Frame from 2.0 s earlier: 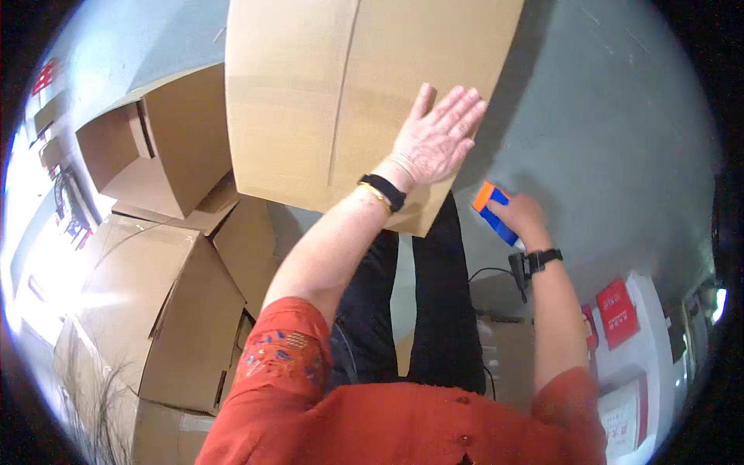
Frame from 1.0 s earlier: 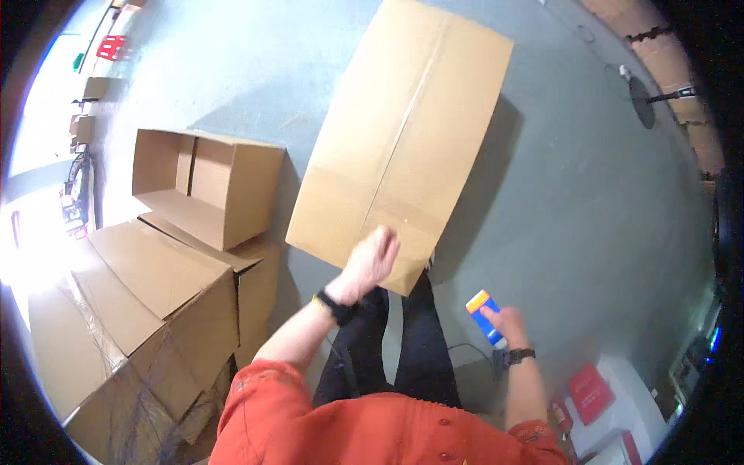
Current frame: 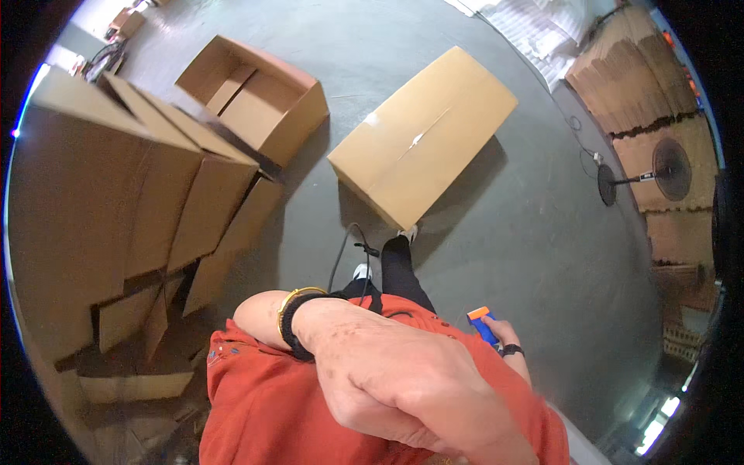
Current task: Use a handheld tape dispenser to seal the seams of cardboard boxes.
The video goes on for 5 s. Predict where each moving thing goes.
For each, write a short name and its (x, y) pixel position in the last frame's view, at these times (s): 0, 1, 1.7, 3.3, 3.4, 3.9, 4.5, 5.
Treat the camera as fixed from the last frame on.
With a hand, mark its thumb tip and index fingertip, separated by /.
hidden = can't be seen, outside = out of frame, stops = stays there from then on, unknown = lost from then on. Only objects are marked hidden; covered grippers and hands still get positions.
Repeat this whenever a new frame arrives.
blue and orange tape dispenser: (484, 325) (515, 324) (530, 362) (580, 381) (579, 379) (590, 322) (626, 260) (634, 228)
left hand: (436, 455)/(453, 460) (394, 262)/(405, 265) (488, 301)/(504, 331) (535, 403)/(530, 391) (540, 406)/(538, 393) (596, 328)/(587, 317) (608, 249)/(598, 249) (626, 194)/(618, 204)
right hand: (483, 318)/(487, 328) (515, 322)/(526, 330) (533, 370)/(544, 356) (571, 417)/(594, 372) (572, 416)/(593, 369) (598, 339)/(596, 312) (637, 262)/(625, 254) (644, 226)/(631, 224)

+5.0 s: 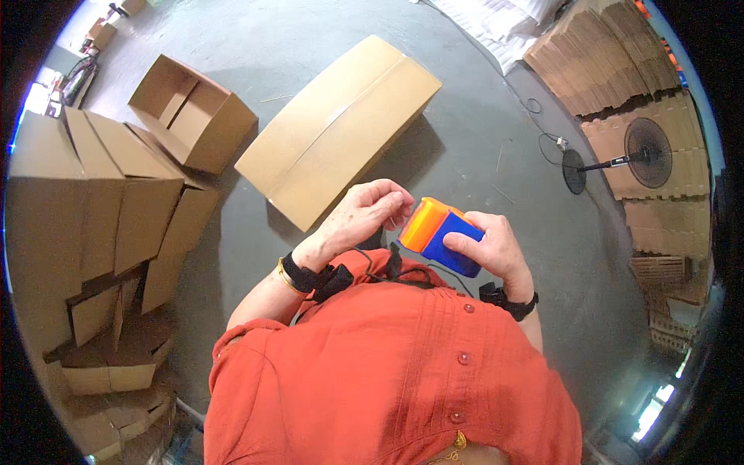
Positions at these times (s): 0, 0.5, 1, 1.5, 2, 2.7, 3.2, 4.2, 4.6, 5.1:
blue and orange tape dispenser: (442, 236) (461, 142) (455, 78) (457, 54) (453, 49) (436, 39) (433, 39) (459, 41) (481, 82) (451, 107)
left hand: (403, 193)/(410, 204) (424, 100)/(429, 116) (418, 50)/(420, 61) (423, 33)/(425, 41) (420, 27)/(422, 34) (404, 16)/(405, 23) (403, 15)/(404, 23) (398, 6)/(398, 13) outside (331, 35)/(329, 39)
right hand: (446, 236)/(456, 228) (464, 136)/(473, 143) (461, 68)/(463, 83) (463, 46)/(462, 59) (456, 40)/(458, 53) (438, 30)/(447, 46) (433, 28)/(445, 47) (468, 32)/(462, 46) (487, 76)/(487, 86) (456, 98)/(456, 111)

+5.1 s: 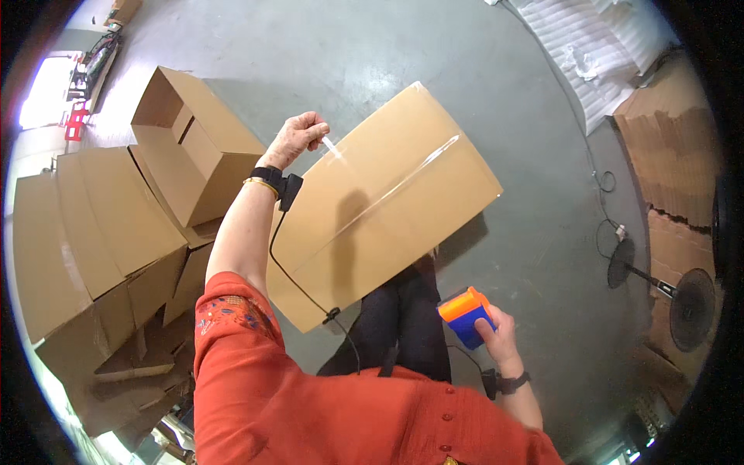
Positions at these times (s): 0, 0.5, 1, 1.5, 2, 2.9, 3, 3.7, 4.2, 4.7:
blue and orange tape dispenser: (467, 317) (455, 261) (446, 246) (440, 240) (437, 241) (435, 239) (435, 239) (436, 237) (448, 256) (458, 274)
left hand: (328, 124)/(324, 131) (344, 115)/(340, 121) (339, 113)/(336, 118) (338, 112)/(335, 119) (349, 122)/(346, 127) (345, 130)/(344, 128) (345, 130)/(344, 128) (355, 132)/(345, 123) stops
right hand: (476, 319)/(476, 313) (464, 262)/(472, 268) (456, 248)/(468, 254) (449, 239)/(460, 247) (446, 240)/(452, 247) (444, 236)/(448, 244) (443, 236)/(446, 243) (441, 234)/(443, 238) (451, 255)/(453, 256) (461, 273)/(462, 275)

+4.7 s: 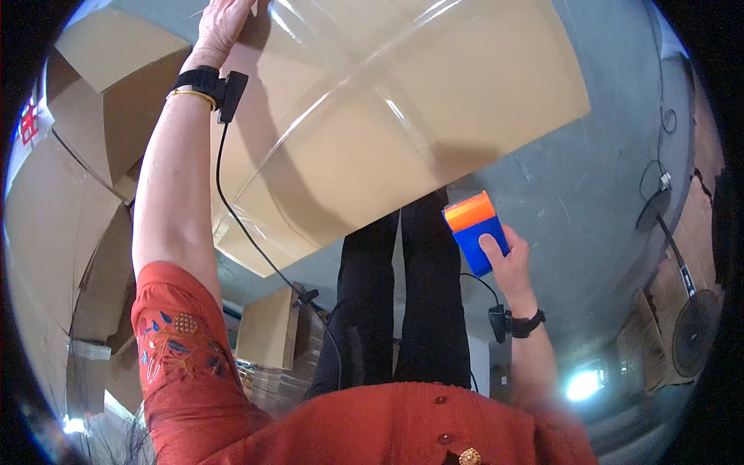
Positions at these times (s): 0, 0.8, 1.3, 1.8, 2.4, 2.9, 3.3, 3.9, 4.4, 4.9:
blue and orange tape dispenser: (475, 231) (468, 227) (464, 227) (469, 228) (471, 240) (472, 221) (470, 213) (468, 206) (461, 190) (464, 186)
left hand: outside outside outside outside outside outside outside outside (447, 140)/(480, 122) (469, 150)/(489, 119)
right hand: (482, 236)/(482, 228) (472, 238)/(473, 227) (462, 241)/(465, 225) (468, 242)/(470, 225) (469, 256)/(473, 239) (471, 233)/(473, 222) (469, 225)/(470, 213) (468, 220)/(467, 206) (467, 208)/(467, 195) (468, 205)/(469, 188)

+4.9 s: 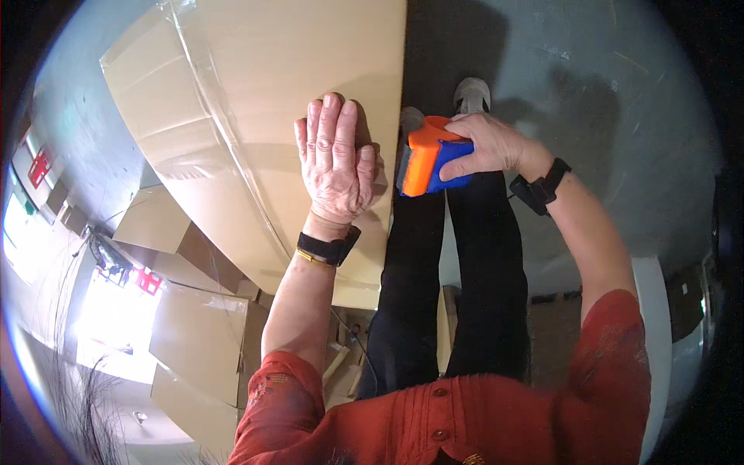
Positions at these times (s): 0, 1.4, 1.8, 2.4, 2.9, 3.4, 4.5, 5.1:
blue and orange tape dispenser: (434, 158) (427, 166) (424, 168) (424, 167) (432, 190) (494, 200) (526, 214) (547, 191)
left hand: (366, 145)/(348, 103) (379, 146)/(344, 99) (389, 141)/(353, 92) (388, 140)/(352, 90) (395, 145)/(339, 87) (458, 188)/(461, 147) (261, 141)/(211, 140) (215, 161)/(178, 152)
right hand: (442, 179)/(453, 149) (411, 169)/(448, 163) (407, 164)/(434, 155) (419, 155)/(428, 152) (427, 180)/(443, 178) (482, 197)/(510, 196) (515, 216)/(549, 209) (540, 183)/(550, 192)

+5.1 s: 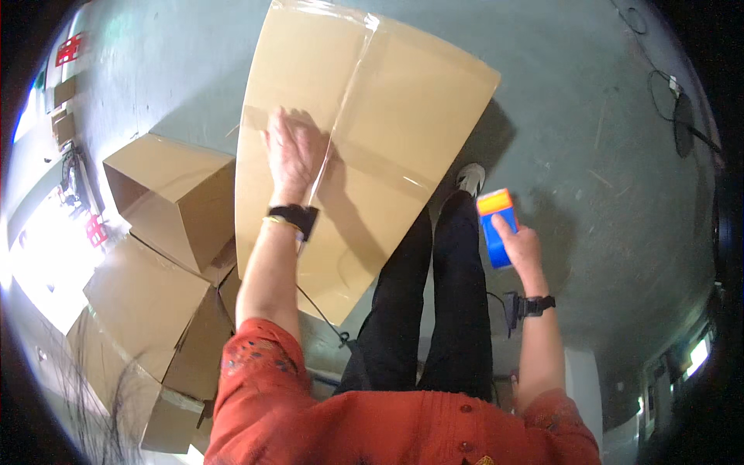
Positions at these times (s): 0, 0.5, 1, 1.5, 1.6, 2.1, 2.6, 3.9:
blue and orange tape dispenser: (499, 227) (520, 236) (534, 240) (552, 235) (563, 220) (521, 272) (469, 348) (592, 309)
left hand: (304, 131)/(280, 109) (296, 259)/(295, 260) (345, 329)/(351, 323) (309, 345)/(317, 336) (297, 359)/(303, 345) (371, 356)/(377, 351) (420, 364)/(423, 362) (454, 372)/(459, 371)
right hand: (496, 216)/(501, 232) (515, 228)/(527, 243) (522, 238)/(544, 237) (532, 238)/(563, 227) (547, 226)/(571, 217) (506, 280)/(529, 263) (452, 361)/(480, 334) (585, 317)/(590, 301)

